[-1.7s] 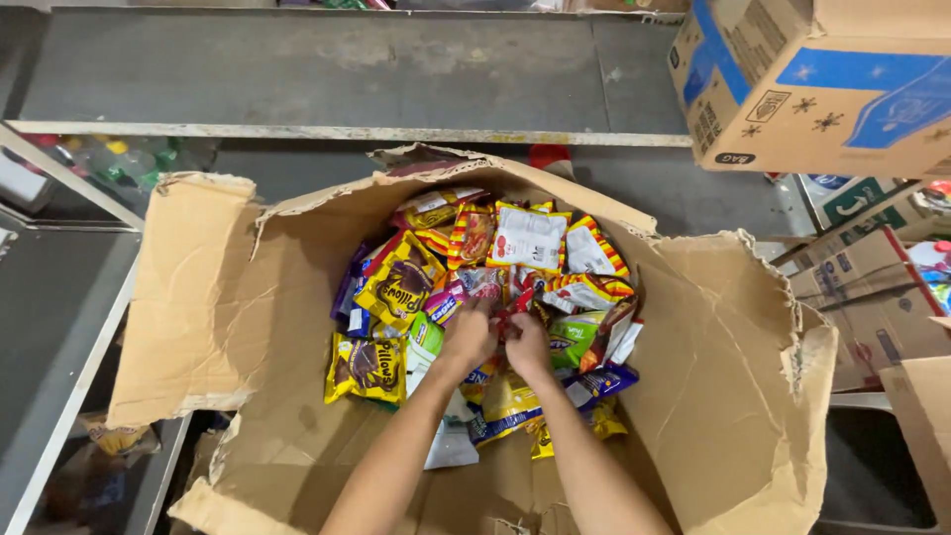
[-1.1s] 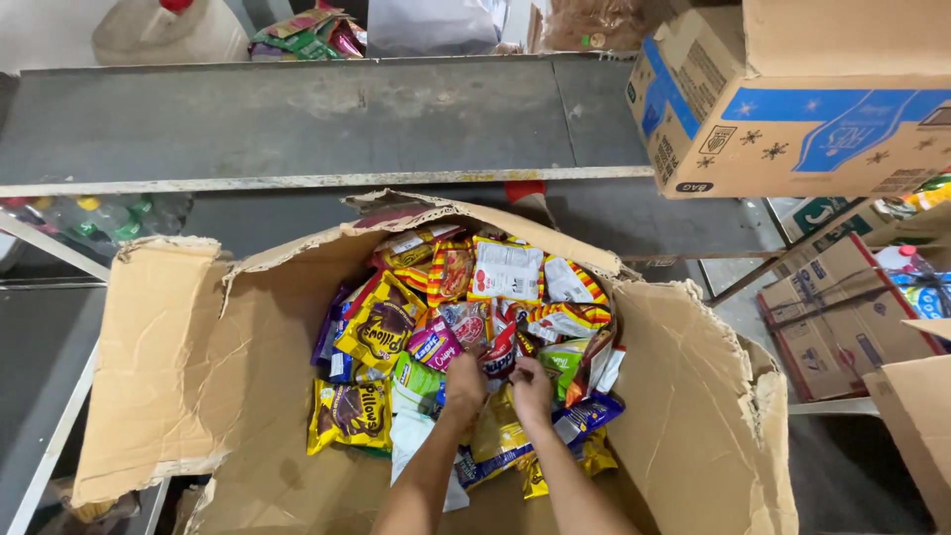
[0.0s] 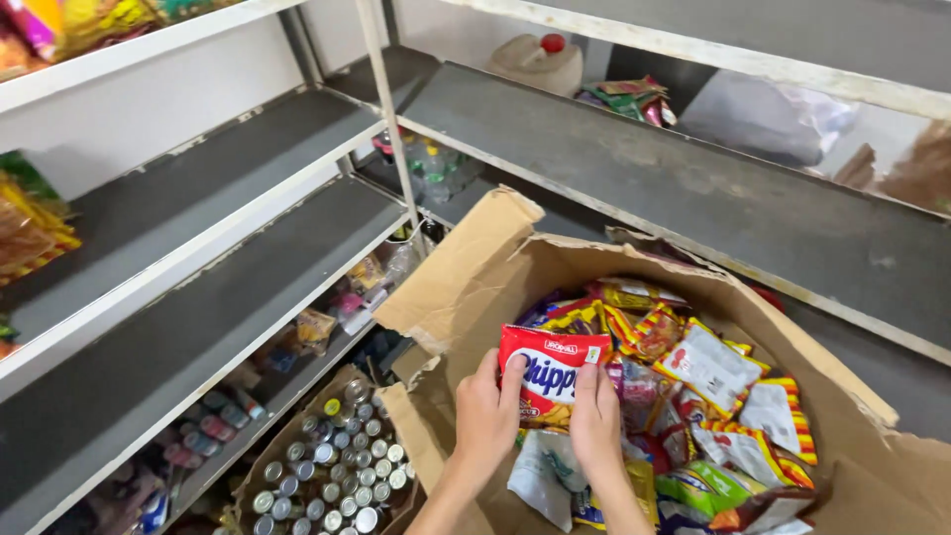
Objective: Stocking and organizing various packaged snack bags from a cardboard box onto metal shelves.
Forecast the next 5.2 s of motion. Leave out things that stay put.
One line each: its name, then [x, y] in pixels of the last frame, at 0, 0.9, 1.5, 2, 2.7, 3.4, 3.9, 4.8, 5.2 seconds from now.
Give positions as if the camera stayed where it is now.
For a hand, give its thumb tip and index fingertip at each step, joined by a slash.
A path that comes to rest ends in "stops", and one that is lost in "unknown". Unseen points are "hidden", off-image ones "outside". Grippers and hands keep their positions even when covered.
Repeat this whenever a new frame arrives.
red Chippy snack bag: [551, 377] [144, 433] [111, 425] [67, 294] [32, 245] outside outside [6, 264] [6, 264]
left hand: [518, 355]/[514, 363] [39, 455]/[79, 440] [14, 449]/[39, 438] [28, 341]/outside [33, 263]/outside [55, 286]/outside [43, 271]/outside [228, 351]/[225, 316] [407, 365]/[419, 331]
right hand: [591, 366]/[571, 363] [158, 392]/[157, 400] [120, 418]/[125, 403] [82, 284]/[91, 282] [63, 240]/[61, 231] [20, 262]/outside [38, 267]/outside [313, 328]/[321, 296] [521, 395]/[527, 371]

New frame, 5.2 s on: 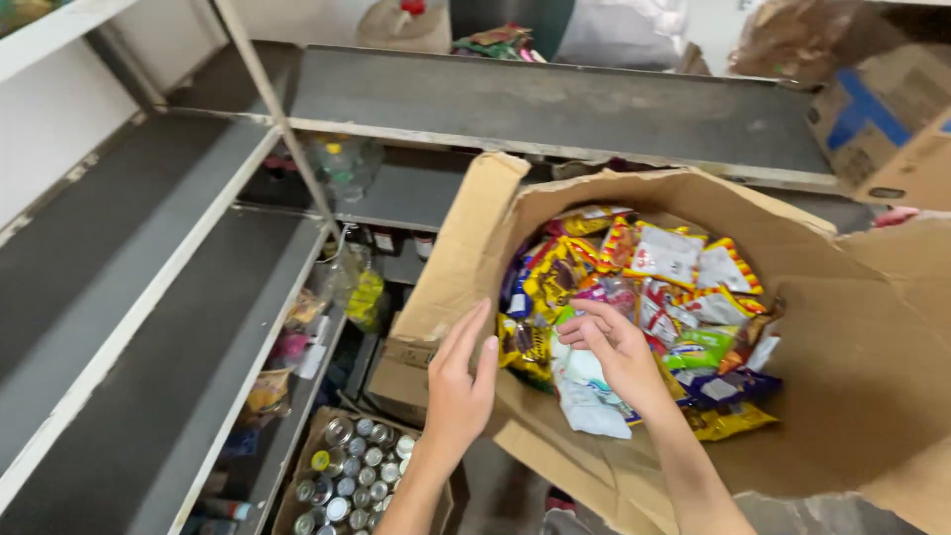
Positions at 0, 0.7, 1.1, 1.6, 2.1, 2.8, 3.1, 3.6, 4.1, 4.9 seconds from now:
yellow-red striped Oishi prawn crackers bag: [664, 254] [664, 254] [664, 254] [665, 258] [640, 276] [581, 277] [532, 290] [286, 431] outside outside
left hand: [490, 340]/[484, 304] [643, 326]/[633, 316] [659, 328]/[656, 313] [672, 262]/[654, 247] [651, 252]/[640, 246] [588, 246]/[554, 239] [535, 282]/[487, 279] [241, 451]/[195, 458] outside outside
right hand: [585, 324]/[573, 304] [697, 298]/[691, 297] [687, 307]/[688, 302] [699, 270]/[707, 268] [686, 296]/[673, 298] [611, 245]/[583, 241] [558, 256]/[541, 249] [316, 427]/[308, 394] outside/[6, 468] outside

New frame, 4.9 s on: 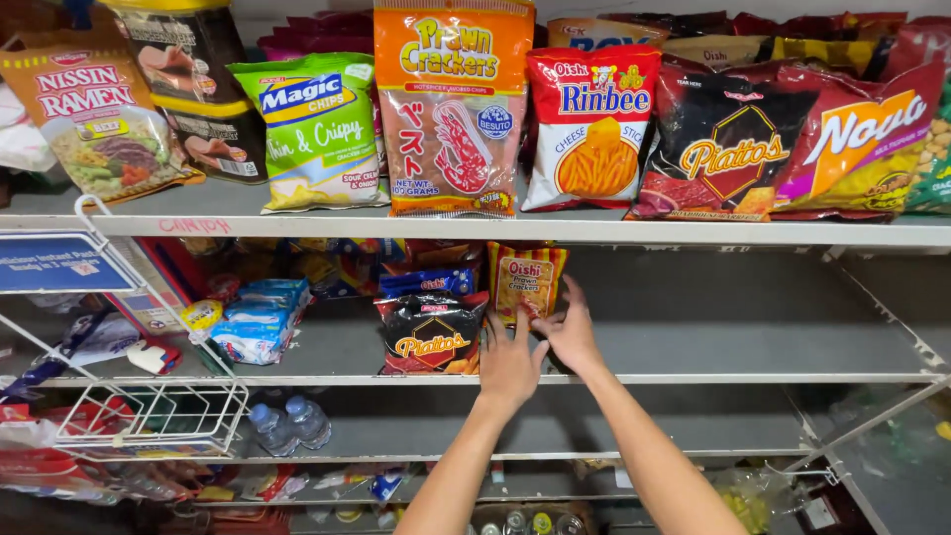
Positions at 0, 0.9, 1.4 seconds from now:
left hand: [546, 344]/[518, 306] [541, 350]/[514, 312] [669, 475]/[640, 427]
right hand: [535, 323]/[565, 279] [563, 347]/[577, 301] [692, 493]/[723, 442]

